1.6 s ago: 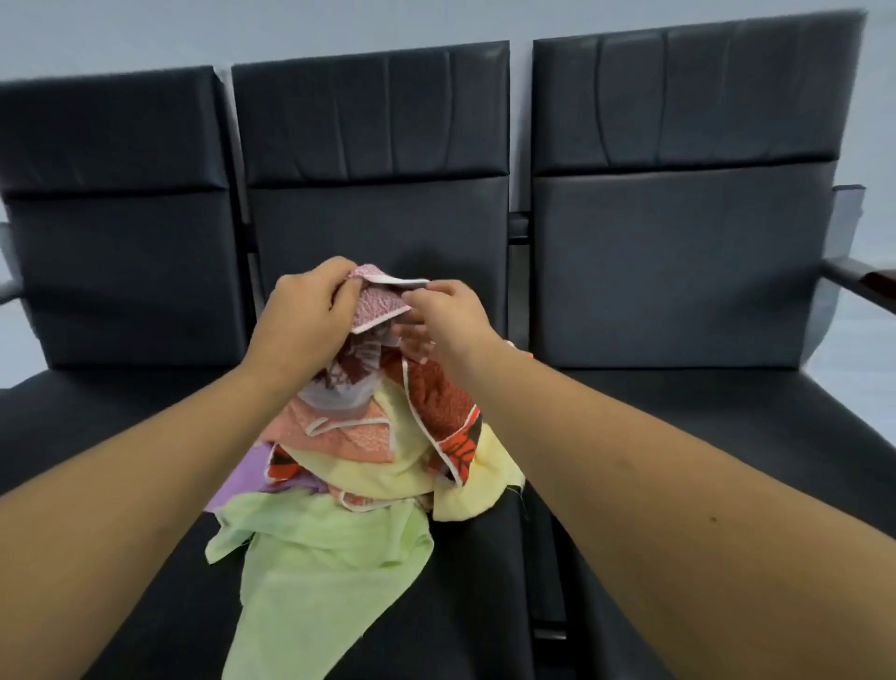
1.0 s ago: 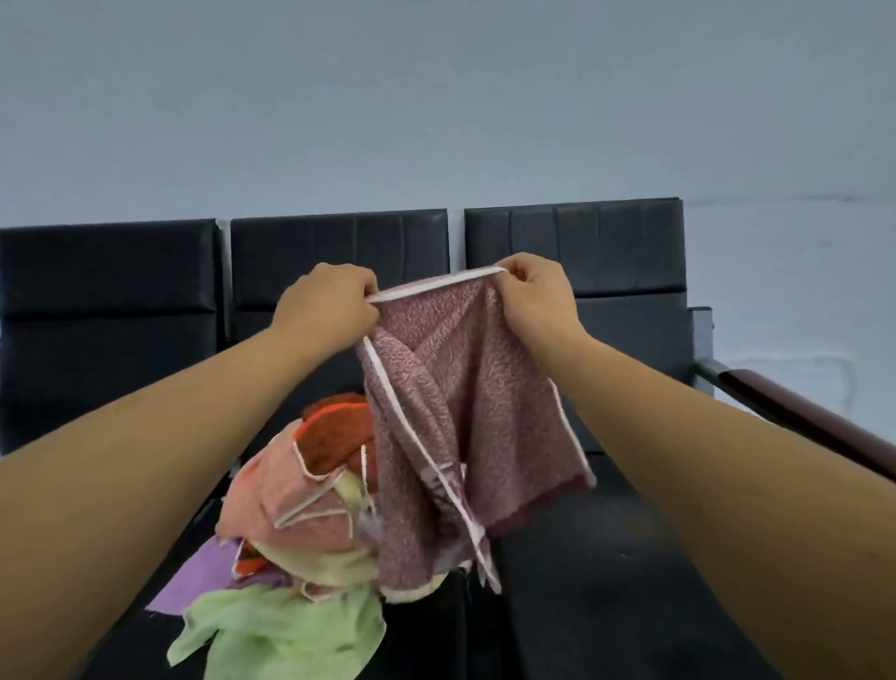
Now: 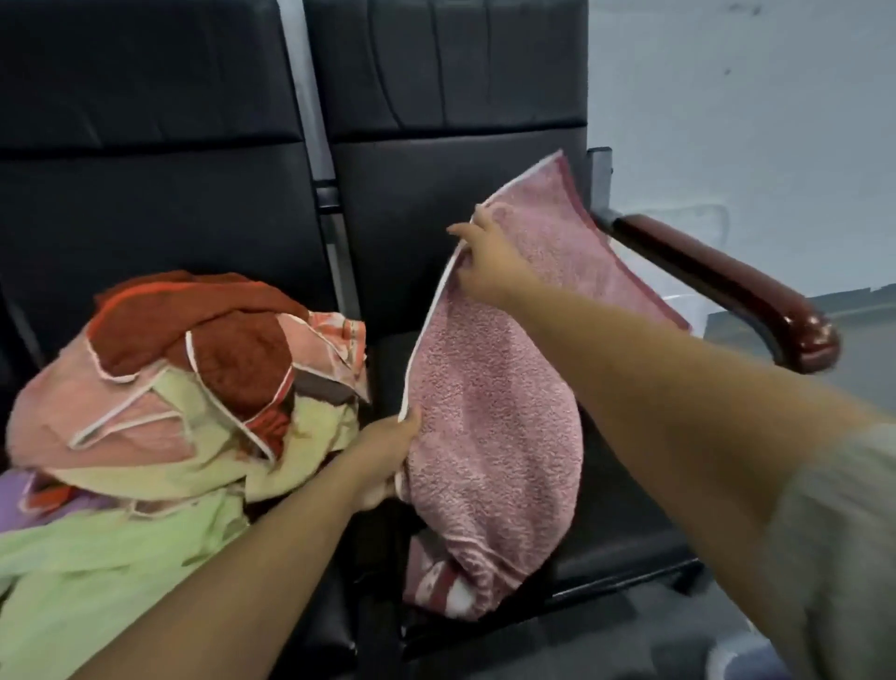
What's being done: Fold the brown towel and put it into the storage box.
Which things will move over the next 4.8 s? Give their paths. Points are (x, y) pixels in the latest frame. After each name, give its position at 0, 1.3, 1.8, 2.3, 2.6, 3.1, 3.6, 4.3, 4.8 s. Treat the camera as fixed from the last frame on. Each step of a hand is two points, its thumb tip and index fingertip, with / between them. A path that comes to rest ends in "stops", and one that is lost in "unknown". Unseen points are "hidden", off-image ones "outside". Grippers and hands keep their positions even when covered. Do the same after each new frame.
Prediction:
pinkish-brown towel with leaf border: (497, 393) (493, 446) (476, 443) (492, 375) (497, 240) (497, 294) (517, 336) (513, 258) (497, 324)
left hand: (425, 408)/(438, 434) (397, 369)/(416, 369) (388, 389)/(396, 384) (402, 277)/(399, 277) (397, 163)/(407, 164) (376, 217)/(371, 215) (373, 179)/(383, 182) (382, 145)/(377, 156) (371, 194)/(369, 192)
right hand: (468, 269)/(454, 242) (605, 365)/(595, 375) (582, 429)/(570, 428) (598, 282)/(601, 282) (624, 162)/(627, 158) (647, 218)/(653, 220) (659, 184)/(666, 182) (663, 141)/(679, 150) (629, 208)/(636, 197)

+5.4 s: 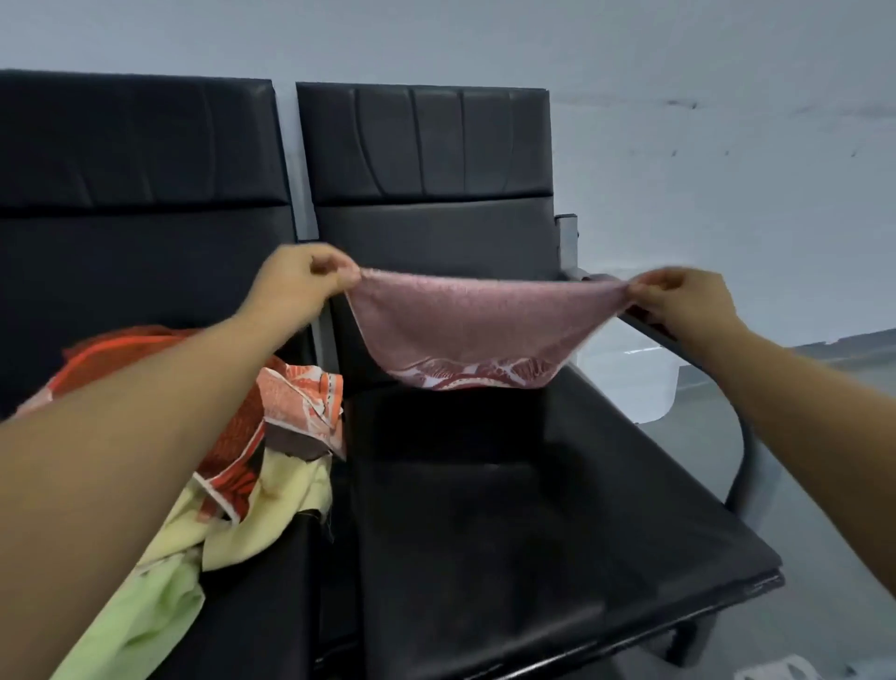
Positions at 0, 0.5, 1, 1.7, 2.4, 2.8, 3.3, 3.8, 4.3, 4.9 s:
pinkish-brown towel with leaf border: (476, 325) (493, 528) (481, 514) (466, 506) (473, 512) (460, 545) (493, 547) (502, 533) (535, 514) (884, 620)
left hand: (355, 273)/(358, 273) (357, 509)/(355, 506) (356, 450)/(361, 461) (367, 451)/(352, 452) (407, 456)/(396, 455) (476, 468)/(472, 460) (490, 474)/(491, 472) (511, 526)/(498, 488) (505, 473)/(500, 471) (809, 531)/(811, 551)
right hand: (629, 290)/(630, 290) (633, 488)/(634, 485) (587, 440)/(588, 442) (574, 443)/(580, 448) (511, 509)/(518, 479) (486, 492)/(478, 507) (535, 503)/(528, 509) (532, 518)/(554, 498) (561, 473)/(561, 492) (887, 595)/(828, 584)

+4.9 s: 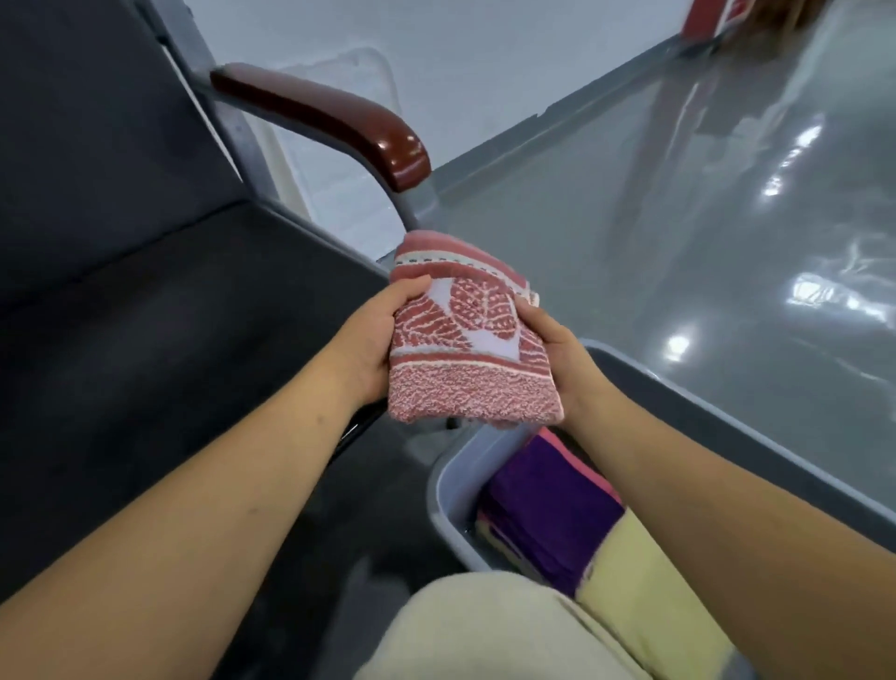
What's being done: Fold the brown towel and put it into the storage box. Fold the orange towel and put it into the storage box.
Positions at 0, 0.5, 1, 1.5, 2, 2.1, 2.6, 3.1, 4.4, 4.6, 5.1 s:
pinkish-brown towel with leaf border: (466, 334) (567, 470) (556, 506) (528, 472) stops
dark orange towel: outside outside outside outside outside outside outside outside (22, 415) (107, 433) (161, 392)
left hand: (436, 282)/(453, 299) (544, 454)/(527, 414) (513, 494)/(523, 460) (415, 367)/(421, 380) outside outside outside outside outside outside outside
right hand: (505, 308)/(470, 321) (606, 457)/(603, 460) (590, 502)/(618, 495) (524, 367)/(532, 382) outside/(19, 389) outside outside outside (157, 201)/(173, 198) (178, 213)/(190, 232) (41, 239)/(113, 235)

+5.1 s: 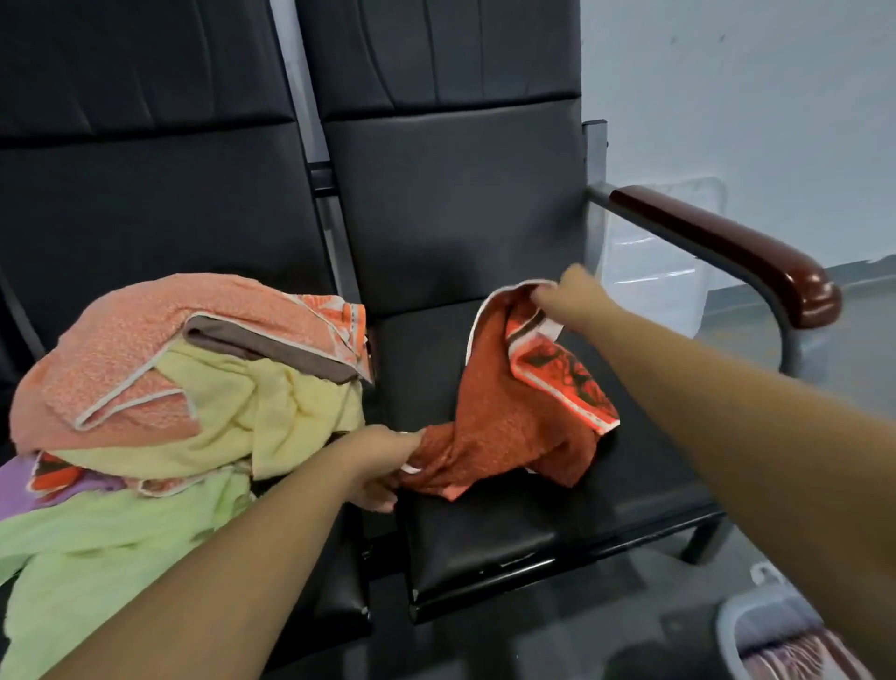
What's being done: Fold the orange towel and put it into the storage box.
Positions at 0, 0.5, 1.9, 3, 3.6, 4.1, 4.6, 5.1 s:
dark orange towel: (515, 407) (518, 442) (494, 456) (480, 483) (465, 439) (512, 292) (507, 321) (505, 336)
left hand: (427, 436)/(416, 468) (473, 510)/(467, 502) (444, 357)/(456, 355) (399, 430)/(412, 429) (364, 347)/(378, 338) (313, 132)/(335, 129) (324, 162)/(337, 146) (367, 212)/(366, 194)
right hand: (530, 289)/(554, 294) (601, 367)/(592, 373) (562, 362)/(541, 365) (559, 383)/(548, 384) (599, 310)/(588, 310) (710, 143)/(692, 144) (722, 138)/(760, 128) (654, 202)/(660, 187)

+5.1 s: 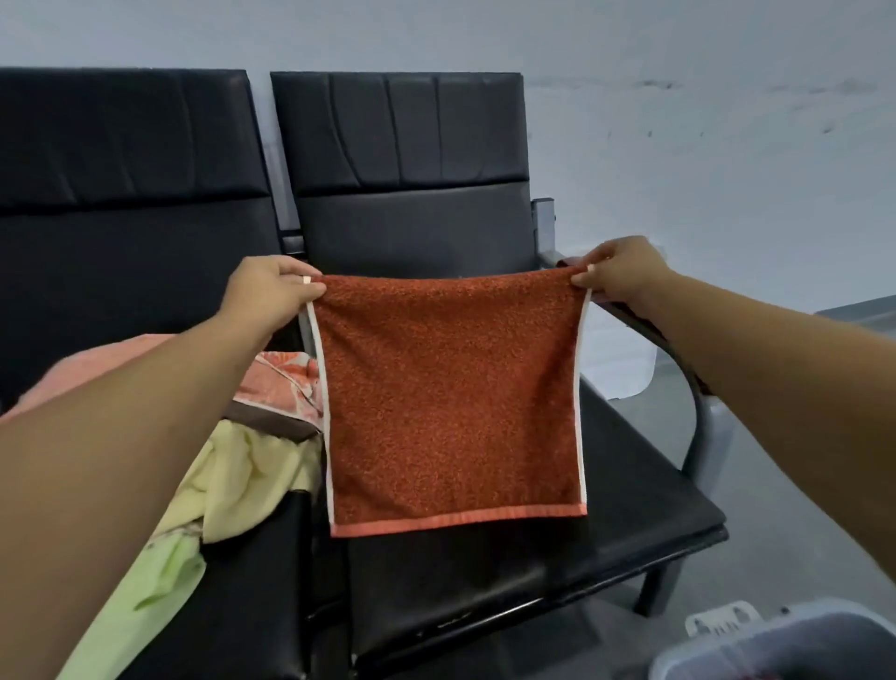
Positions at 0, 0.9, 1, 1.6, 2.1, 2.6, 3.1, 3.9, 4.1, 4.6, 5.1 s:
dark orange towel: (451, 400) (459, 445) (462, 471) (467, 484) (461, 487) (446, 486) (442, 498) (447, 534) (456, 512) (478, 512) (608, 471)
left hand: (324, 292)/(323, 278) (332, 420)/(326, 423) (325, 457)/(328, 455) (358, 423)/(358, 425) (360, 431)/(357, 435) (392, 442)/(353, 439) (365, 481)/(368, 474) (448, 482)/(446, 462) (467, 524)/(456, 468) (468, 505)/(458, 471) (565, 457)/(564, 452)
right hand: (574, 286)/(577, 276) (591, 392)/(589, 389) (596, 417)/(591, 415) (577, 424)/(573, 424) (560, 427)/(566, 428) (508, 446)/(525, 439) (477, 494)/(483, 466) (461, 482)/(467, 491) (488, 472)/(493, 479) (498, 472)/(508, 480) (632, 441)/(626, 424)

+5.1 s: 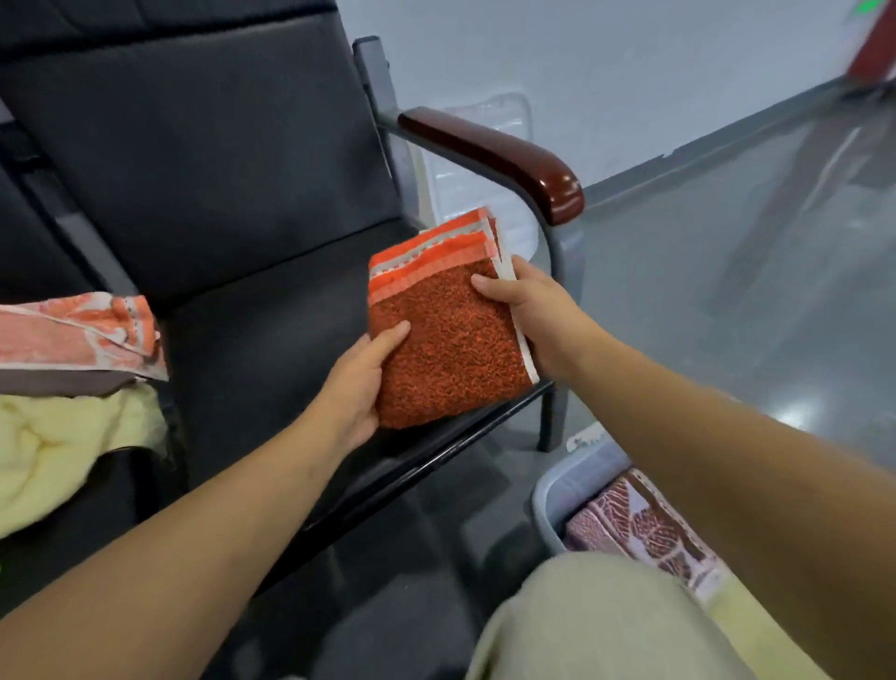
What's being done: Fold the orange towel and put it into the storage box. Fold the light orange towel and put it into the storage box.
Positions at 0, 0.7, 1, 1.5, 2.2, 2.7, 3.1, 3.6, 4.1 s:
dark orange towel: (445, 322) (797, 562) (802, 659) outside hidden hidden hidden hidden hidden
light orange towel: (77, 336) (77, 336) (77, 336) (77, 336) (77, 336) (77, 336) outside outside outside
left hand: (412, 325)/(419, 321) (744, 540)/(735, 523) (749, 629)/(737, 597) (663, 493)/(670, 499) (28, 378)/(33, 381) outside outside outside outside
right hand: (475, 287)/(472, 272) (834, 589)/(832, 575) outside (801, 553)/(800, 552) (282, 289)/(293, 304) outside outside outside (124, 106)/(130, 136)

